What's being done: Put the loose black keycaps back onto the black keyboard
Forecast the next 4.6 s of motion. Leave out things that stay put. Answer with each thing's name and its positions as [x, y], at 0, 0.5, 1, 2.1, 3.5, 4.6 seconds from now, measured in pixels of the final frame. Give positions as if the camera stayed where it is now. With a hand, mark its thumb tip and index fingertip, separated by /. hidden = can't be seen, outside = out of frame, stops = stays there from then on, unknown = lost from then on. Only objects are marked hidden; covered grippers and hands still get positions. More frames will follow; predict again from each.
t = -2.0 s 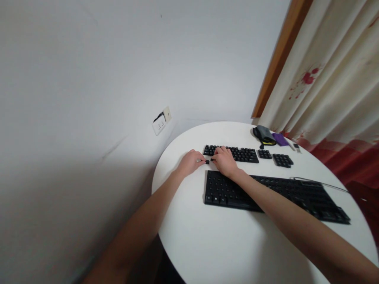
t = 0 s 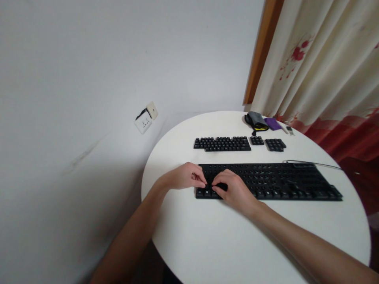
small black keycap: hidden hidden hidden hidden [209, 154] [214, 168]
left hand: [204, 188]/[207, 186] [205, 186]/[206, 186] [205, 186]/[203, 185] [205, 156]/[203, 158] [208, 155]/[209, 151] [213, 172]/[219, 170]
right hand: [214, 188]/[212, 189] [214, 187]/[212, 189] [212, 189]/[212, 192] [216, 185]/[213, 189] [223, 178]/[220, 182] [227, 163]/[225, 164]

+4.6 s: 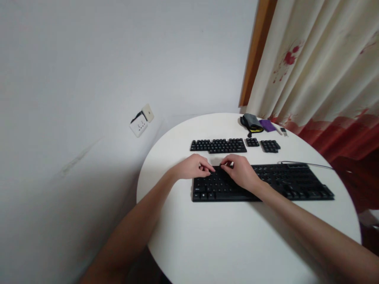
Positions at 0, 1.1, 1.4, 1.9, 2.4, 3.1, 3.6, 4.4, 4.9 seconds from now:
small black keycap: [211, 170] [213, 163] [215, 165] [216, 168] [218, 171] [222, 169] [223, 170] [220, 177] [217, 187]
small black keycap: hidden [215, 162] [217, 164] [218, 167] [222, 172] [225, 169] [226, 170] [229, 169] [226, 173]
left hand: [210, 174]/[215, 172] [214, 164]/[216, 160] [215, 167]/[219, 161] [215, 169]/[218, 165] [218, 177]/[217, 168] [223, 175]/[224, 167] [223, 172]/[223, 168] [220, 180]/[220, 179] [215, 190]/[217, 190]
right hand: [223, 165]/[221, 166] [228, 174]/[226, 174] [229, 174]/[227, 175] [228, 175]/[227, 174] [227, 176]/[222, 172] [229, 172]/[225, 170] [230, 173]/[225, 170] [231, 172]/[228, 171] [229, 176]/[225, 175]

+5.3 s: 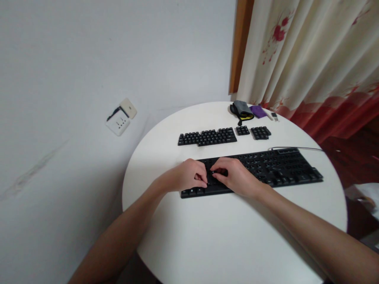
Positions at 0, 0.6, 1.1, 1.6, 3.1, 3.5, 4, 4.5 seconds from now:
small black keycap: [211, 173] [208, 181] [208, 182] [209, 182] hidden hidden hidden hidden
small black keycap: hidden hidden hidden hidden [202, 146] [208, 150] [207, 153] [209, 155]
left hand: [207, 185]/[207, 187] [203, 182]/[203, 182] [203, 183]/[203, 182] [204, 182]/[203, 183] [207, 152]/[208, 145] [210, 159]/[212, 152] [206, 150]/[209, 151] [209, 155]/[212, 159]
right hand: [215, 175]/[211, 174] [211, 183]/[209, 185] [212, 185]/[212, 190] [213, 184]/[214, 190] [223, 159]/[223, 167] [224, 157]/[224, 164] [215, 157]/[214, 158] [210, 159]/[210, 161]

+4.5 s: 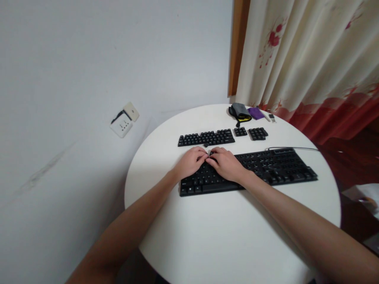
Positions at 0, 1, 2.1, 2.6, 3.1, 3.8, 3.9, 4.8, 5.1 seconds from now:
small black keycap: [207, 155] [206, 153] [213, 178] [214, 180] [214, 179] [213, 180] [214, 180] hidden hidden
small black keycap: [211, 154] [226, 146] [220, 159] [220, 161] [217, 178] [217, 179] [218, 179] hidden hidden
left hand: [207, 155]/[210, 159] [206, 156]/[207, 151] [210, 180]/[217, 179] [213, 182]/[218, 182] [212, 180]/[214, 179] [212, 180]/[213, 180] [212, 180]/[212, 181] [212, 168]/[211, 172] [200, 153]/[201, 153]
right hand: [208, 159]/[209, 161] [226, 148]/[228, 149] [223, 161]/[219, 160] [222, 163]/[219, 162] [220, 180]/[217, 182] [220, 180]/[219, 185] [221, 181]/[221, 185] [220, 171]/[223, 177] [225, 158]/[227, 165]

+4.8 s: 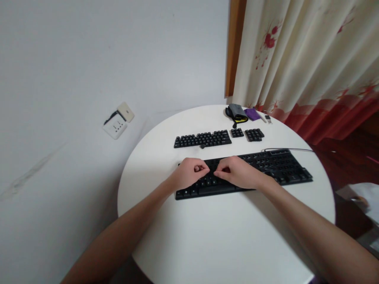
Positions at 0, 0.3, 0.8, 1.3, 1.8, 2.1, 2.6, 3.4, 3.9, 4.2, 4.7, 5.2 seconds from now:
small black keycap: [203, 146] [203, 146] [202, 146] [204, 148] [212, 153] [195, 145] [192, 146] [216, 171] [222, 178] stops
small black keycap: hidden hidden hidden hidden hidden hidden [207, 146] [226, 155] [227, 160] [226, 172] [225, 179] [225, 179]
left hand: [208, 171]/[208, 174] [196, 155]/[198, 155] [203, 148]/[202, 145] [203, 151]/[205, 145] [211, 155]/[214, 146] [195, 148]/[197, 143] [193, 148]/[196, 144] [215, 174]/[219, 172] [221, 180]/[222, 182] [221, 182]/[221, 183] [221, 183]/[223, 183] [214, 180]/[223, 185]
right hand: [217, 174]/[220, 180] [221, 160]/[224, 167] [223, 159]/[225, 166] [223, 160]/[223, 166] [217, 159]/[214, 157] [220, 154]/[215, 152] [209, 148]/[207, 147] [228, 156]/[226, 155] [230, 162]/[228, 162] [230, 176]/[226, 175] [230, 181]/[226, 182] [231, 181]/[227, 187]

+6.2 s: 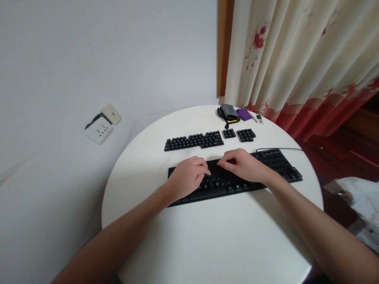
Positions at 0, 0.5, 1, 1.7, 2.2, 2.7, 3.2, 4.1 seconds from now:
small black keycap: hidden hidden [204, 147] [204, 147] [202, 151] [201, 155] [226, 182] [226, 183]
small black keycap: hidden hidden [207, 146] [207, 146] [208, 151] [213, 151] [227, 159] [229, 181]
left hand: [202, 171]/[211, 177] [210, 181]/[220, 186] [210, 181]/[220, 184] [204, 155]/[203, 145] [202, 155]/[204, 148] [201, 156]/[203, 155] [226, 183]/[229, 183] [226, 185]/[228, 186]
right hand: [221, 166]/[221, 172] [225, 156]/[224, 162] [225, 155]/[225, 162] [217, 152]/[212, 146] [212, 150]/[208, 151] [215, 152]/[213, 152] [229, 160]/[229, 160] [231, 182]/[227, 183]

